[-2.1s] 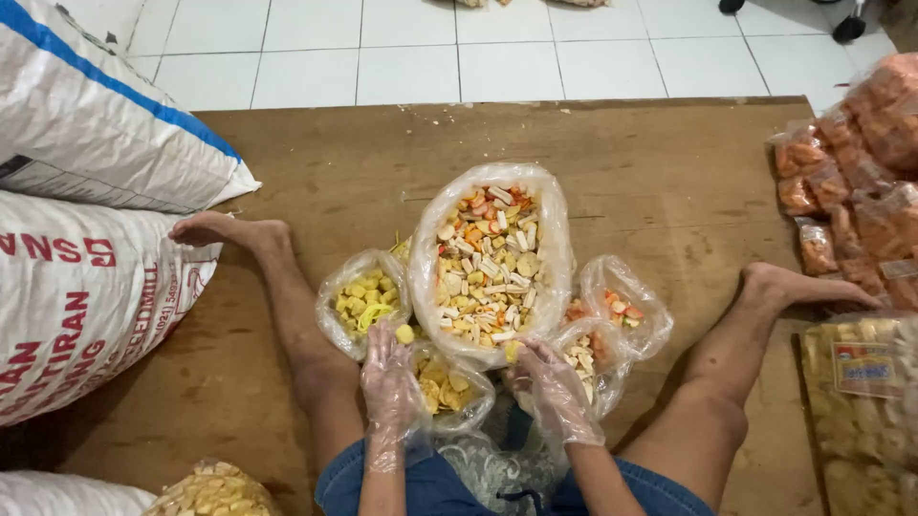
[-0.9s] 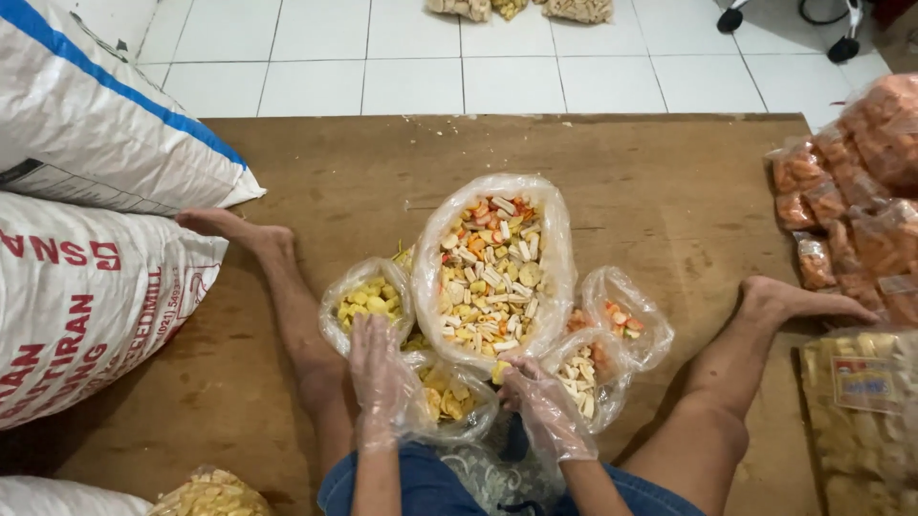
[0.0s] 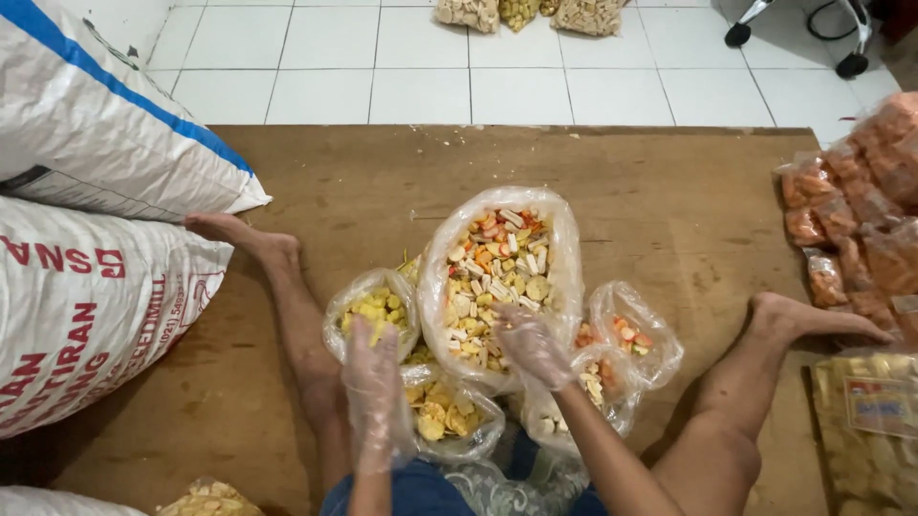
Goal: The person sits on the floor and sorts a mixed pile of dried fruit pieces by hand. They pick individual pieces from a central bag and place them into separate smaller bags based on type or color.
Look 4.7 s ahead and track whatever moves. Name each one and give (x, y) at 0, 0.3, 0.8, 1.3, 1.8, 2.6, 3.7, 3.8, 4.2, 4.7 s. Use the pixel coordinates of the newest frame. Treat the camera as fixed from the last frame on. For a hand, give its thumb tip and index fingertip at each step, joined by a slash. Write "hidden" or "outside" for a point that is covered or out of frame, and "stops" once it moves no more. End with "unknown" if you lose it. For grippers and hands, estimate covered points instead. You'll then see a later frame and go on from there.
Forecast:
left hand: (394, 325)/(352, 314) (206, 210)/(199, 213) (201, 212)/(194, 220) (383, 315)/(337, 296) (196, 212)/(195, 228) (371, 357)/(358, 350) (518, 424)/(520, 419) (518, 425)/(518, 418) (472, 394)/(475, 384) (458, 316)/(460, 313)
right hand: (492, 327)/(483, 304) (480, 317)/(486, 309) (458, 343)/(461, 332) (496, 312)/(490, 300) (491, 315)/(493, 315) (509, 384)/(505, 387) (529, 442)/(513, 415) (529, 438)/(515, 414) (605, 404)/(608, 357) (562, 320)/(565, 302)

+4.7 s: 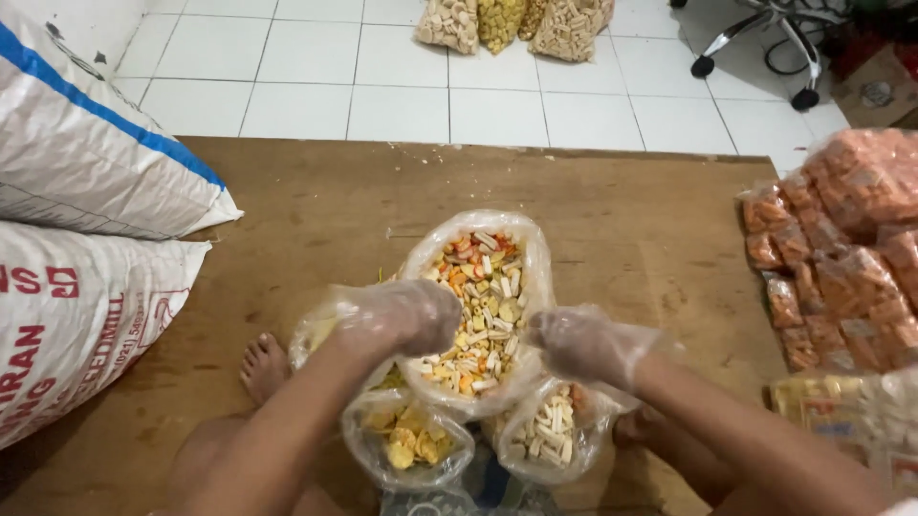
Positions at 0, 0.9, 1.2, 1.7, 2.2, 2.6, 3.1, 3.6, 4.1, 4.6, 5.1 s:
left hand: (434, 336)/(437, 332) (407, 318)/(400, 336) (385, 319)/(385, 331) (401, 323)/(391, 339) (436, 315)/(426, 336) (473, 310)/(462, 332) (465, 371)/(447, 378) (416, 356)/(406, 364) (409, 351)/(406, 353) (448, 328)/(444, 347) (428, 385)/(422, 388)
right hand: (538, 343)/(541, 325) (483, 303)/(480, 308) (471, 301)/(468, 308) (491, 313)/(491, 296) (473, 327)/(472, 320) (475, 300)/(485, 309) (507, 333)/(502, 333) (482, 343)/(491, 335) (459, 340)/(461, 333) (471, 320)/(470, 320) (466, 355)/(464, 354)

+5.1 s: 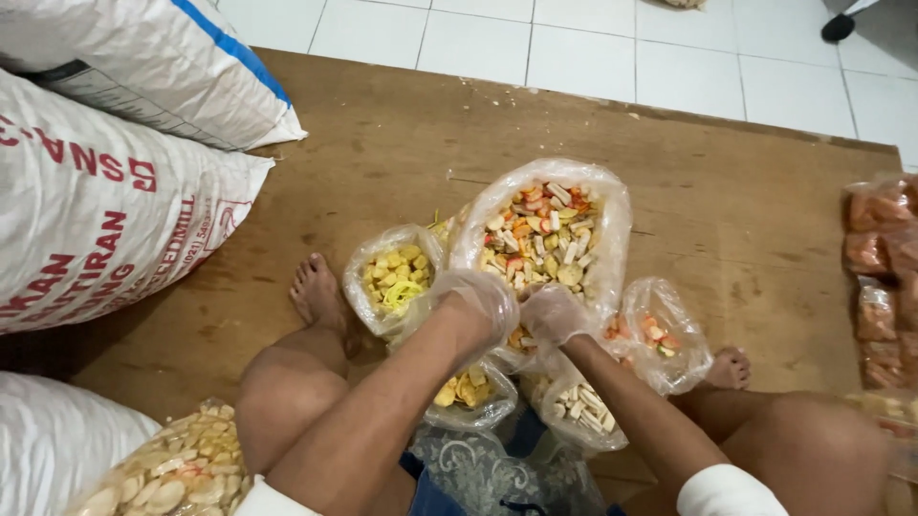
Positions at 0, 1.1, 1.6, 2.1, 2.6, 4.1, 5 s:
left hand: (475, 336)/(468, 338) (493, 291)/(488, 305) (449, 314)/(452, 299) (478, 322)/(470, 316) (503, 309)/(501, 310) (493, 283)/(495, 285) (467, 297)/(460, 304)
right hand: (515, 312)/(513, 311) (524, 290)/(535, 301) (507, 376)/(559, 359) (545, 331)/(551, 337) (531, 323)/(545, 332) (513, 283)/(520, 290) (538, 290)/(542, 283)

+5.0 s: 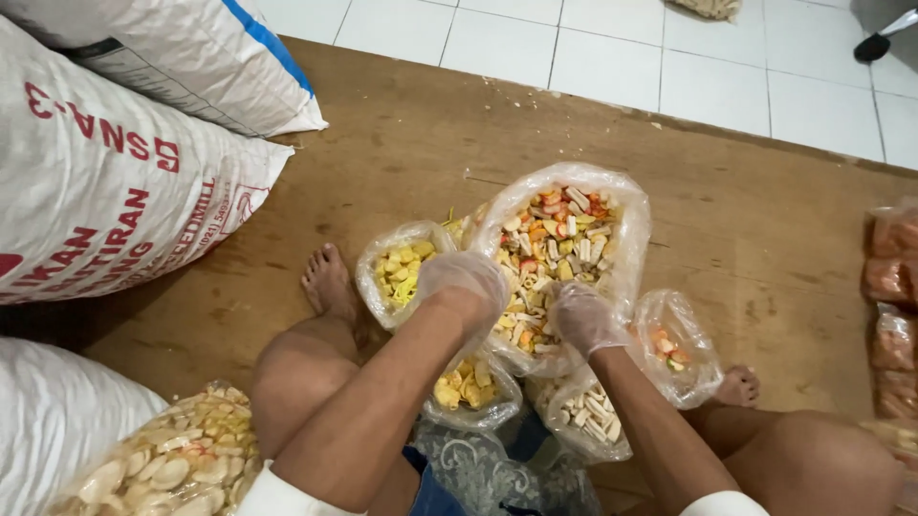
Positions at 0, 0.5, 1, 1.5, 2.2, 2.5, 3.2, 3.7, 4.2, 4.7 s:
pale yellow dried fruit slice: hidden hidden hidden hidden (526, 277) (538, 299) (558, 246) (569, 294) hidden hidden
left hand: (481, 298)/(473, 304) (520, 272)/(511, 287) (467, 236)/(458, 254) (485, 261)/(475, 272) (491, 272)/(482, 272) (529, 336)/(516, 292) (546, 293)/(519, 266) (519, 291)/(497, 275) (489, 290)/(471, 286) (461, 284)/(446, 295)
right hand: (551, 295)/(555, 289) (521, 286)/(522, 266) (516, 298)/(509, 287) (484, 295)/(488, 293) (530, 282)/(536, 286) (542, 287)/(548, 284) (571, 256)/(578, 253) (573, 295)/(568, 296) (552, 320)/(543, 308) (529, 304)/(521, 296)

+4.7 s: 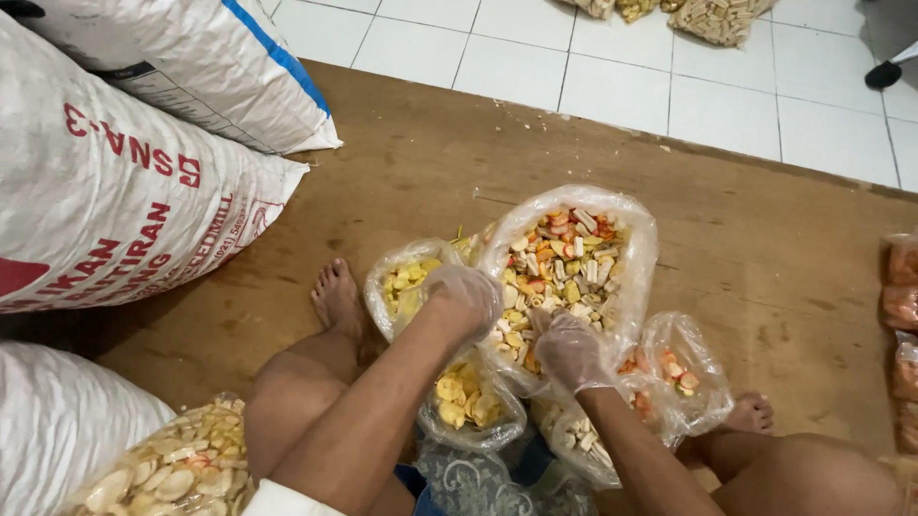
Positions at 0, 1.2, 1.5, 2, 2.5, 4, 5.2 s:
left hand: (467, 299)/(452, 309) (470, 303)/(478, 288) (508, 288)/(507, 292) (525, 285)/(518, 297) (499, 273)/(495, 283) (671, 301)/(658, 296) (543, 314)/(494, 298)
right hand: (536, 321)/(528, 313) (555, 304)/(558, 294) (535, 293)/(544, 300) (559, 327)/(553, 319) (547, 337)/(574, 337) (674, 302)/(669, 296) (688, 361)/(691, 360)

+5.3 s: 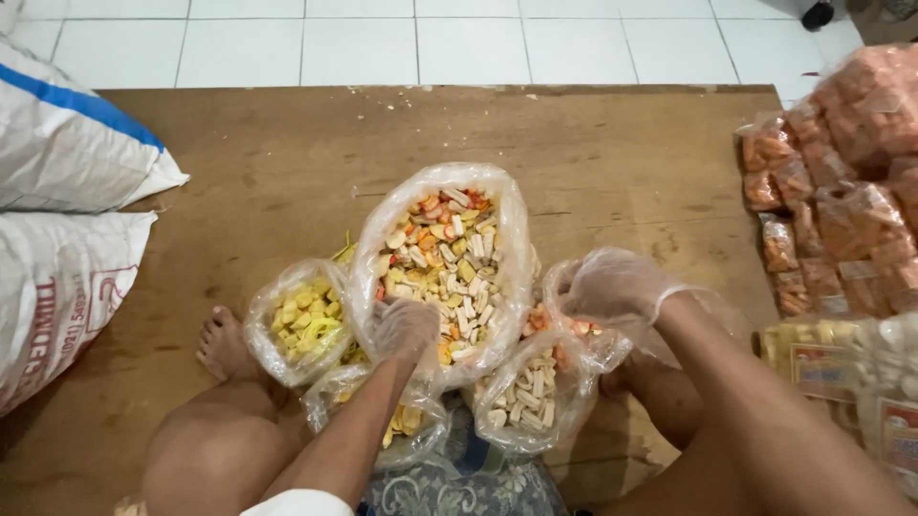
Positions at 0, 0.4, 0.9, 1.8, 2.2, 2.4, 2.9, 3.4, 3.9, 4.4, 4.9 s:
red-edged dried fruit slice: hidden hidden hidden (334, 227) (330, 212) (346, 205) (339, 202) (394, 188) (521, 263) (503, 274) (486, 274)
orange dried fruit piece: hidden hidden hidden hidden hidden hidden hidden hidden (526, 247) (560, 282) hidden
left hand: (429, 300)/(387, 319) (385, 302)/(378, 306) (457, 306)/(447, 314) (355, 238)/(351, 224) (329, 210)/(312, 187) (341, 190)/(324, 185) (334, 184)/(318, 177) (391, 175)/(377, 166) (549, 279)/(522, 253) (523, 295)/(499, 270) (494, 281)/(476, 268)
right hand: (570, 319)/(577, 311) (554, 324)/(562, 317) (481, 308)/(493, 297) (441, 249)/(443, 248) (465, 254)/(490, 245) (517, 253)/(533, 249) (616, 287)/(600, 305) (645, 284)/(643, 275) (538, 252)/(514, 248) (560, 270)/(552, 269) (540, 311)/(522, 276)

